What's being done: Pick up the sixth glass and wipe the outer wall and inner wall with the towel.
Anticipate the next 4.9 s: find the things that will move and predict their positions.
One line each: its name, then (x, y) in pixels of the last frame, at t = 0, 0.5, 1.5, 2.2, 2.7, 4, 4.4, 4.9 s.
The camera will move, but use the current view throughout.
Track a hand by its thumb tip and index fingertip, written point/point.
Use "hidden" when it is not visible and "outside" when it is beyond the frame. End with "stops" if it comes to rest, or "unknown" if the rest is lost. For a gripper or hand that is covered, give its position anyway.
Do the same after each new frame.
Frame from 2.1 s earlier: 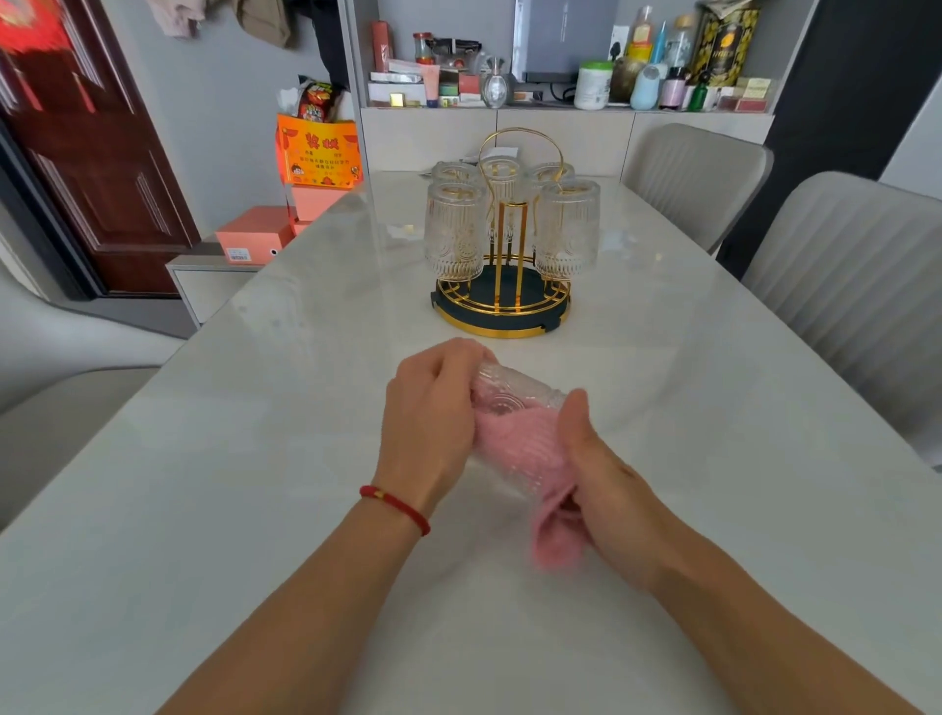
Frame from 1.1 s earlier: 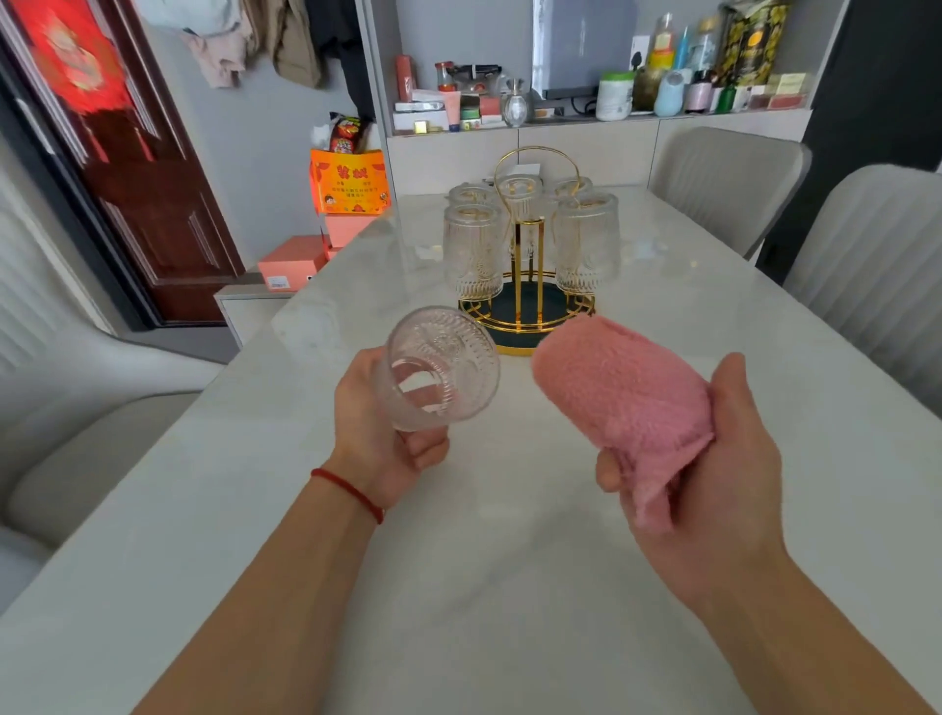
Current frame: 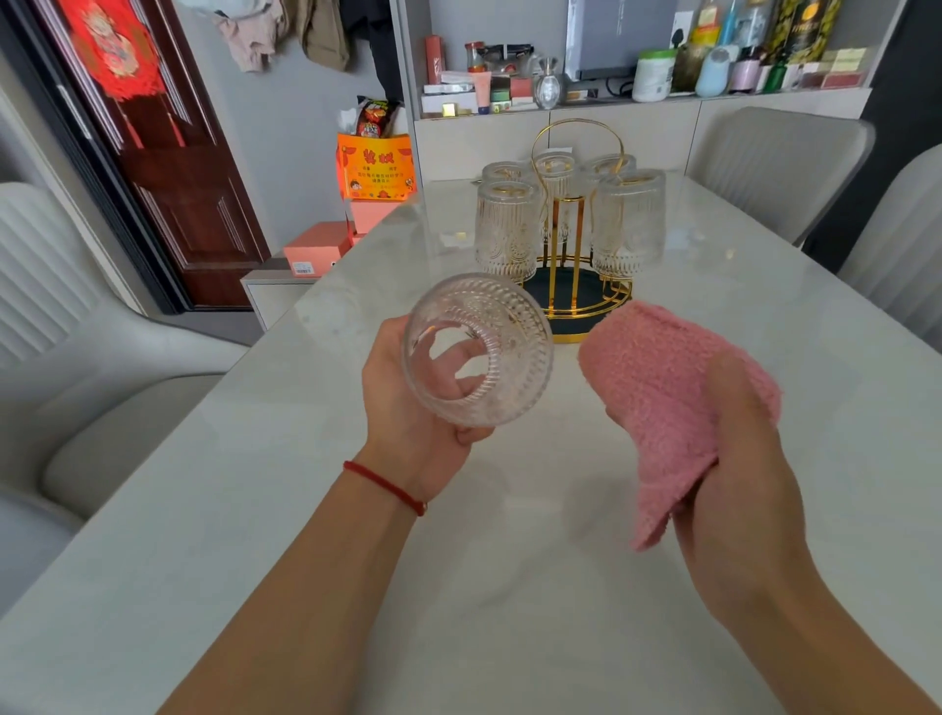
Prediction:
clear ribbed drinking glass: (474, 351) (522, 375) (581, 419) (590, 390) (582, 395) (557, 417) (578, 405) (585, 401)
pink towel: (670, 398) (623, 397) (674, 420) (664, 458) (676, 432) (668, 447) (670, 445) (689, 436)
left hand: (442, 323)/(474, 329) (457, 316)/(499, 293) (543, 377)/(532, 428) (529, 342)/(563, 401) (531, 342)/(569, 410) (529, 380)/(505, 427) (542, 351)/(546, 425) (549, 352)/(588, 422)
right hand: (715, 367)/(642, 332) (692, 374)/(574, 392) (640, 392)/(642, 414) (653, 381)/(643, 418) (652, 376)/(653, 385) (620, 412)/(641, 393) (629, 409)/(646, 390) (656, 375)/(672, 373)

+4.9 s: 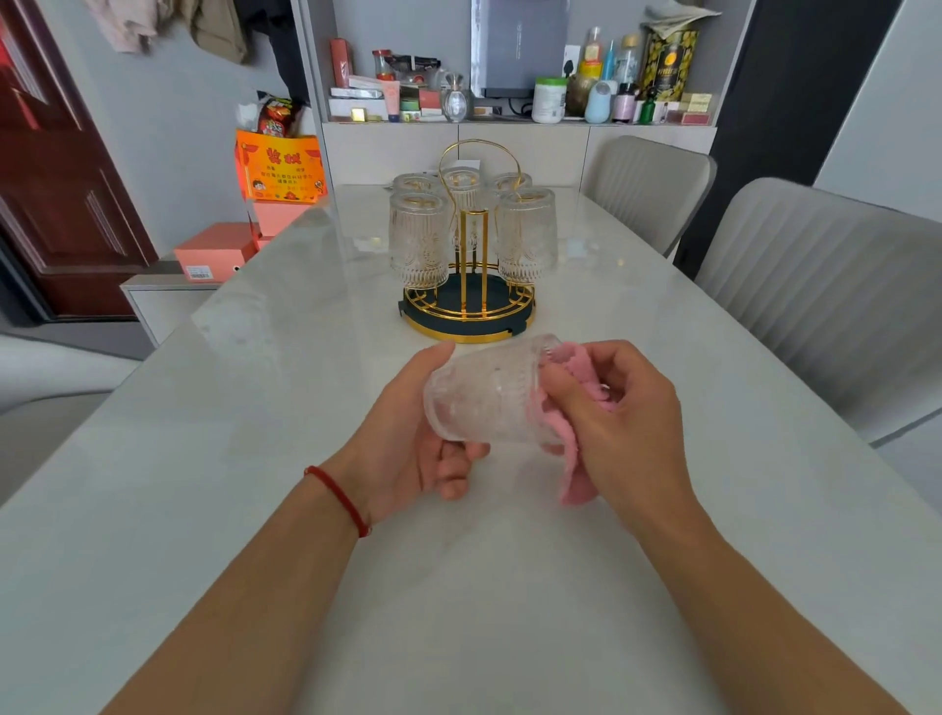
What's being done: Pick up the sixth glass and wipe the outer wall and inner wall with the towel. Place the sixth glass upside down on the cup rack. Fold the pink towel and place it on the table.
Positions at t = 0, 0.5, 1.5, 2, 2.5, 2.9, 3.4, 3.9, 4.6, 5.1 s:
clear ribbed drinking glass: (493, 392) (460, 360) (453, 362) (479, 185) (475, 218) (476, 251) stops
pink towel: (575, 414) (591, 380) (534, 393) (584, 394) (575, 402) (578, 403) (520, 422) (463, 449) (481, 391) (534, 524)
left hand: (460, 350)/(496, 410) (465, 346)/(443, 315) (503, 391)/(454, 328) (512, 151)/(479, 145) (518, 180)/(460, 187) (522, 274)/(505, 253) (503, 387)/(505, 390) (446, 398)/(451, 418) (302, 298)/(318, 332) (356, 559)/(374, 545)
right hand: (548, 365)/(561, 363) (566, 363)/(590, 325) (537, 385)/(508, 386) (611, 342)/(578, 351) (589, 350)/(569, 375) (581, 353)/(569, 369) (529, 357)/(506, 361) (476, 399)/(466, 413) (601, 379)/(617, 404) (712, 570)/(703, 555)

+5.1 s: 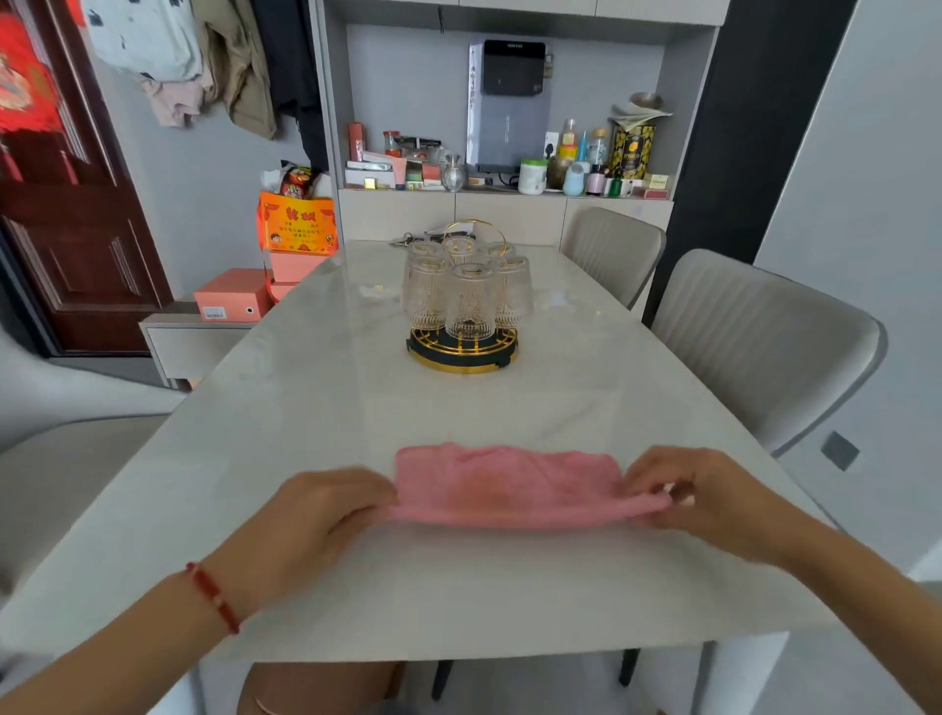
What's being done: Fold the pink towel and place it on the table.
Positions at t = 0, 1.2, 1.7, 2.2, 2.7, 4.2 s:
pink towel: (511, 488) (436, 517) (441, 515) (439, 494) (393, 499) (620, 338)
left hand: (391, 503)/(398, 504) (397, 466)/(406, 461) (418, 448)/(409, 451) (503, 571)/(460, 537) (352, 520)/(361, 511) (589, 324)/(571, 322)
right hand: (635, 524)/(626, 510) (435, 480)/(428, 445) (460, 444)/(467, 429) (477, 459)/(490, 431) (406, 422)/(411, 430) (654, 332)/(666, 323)

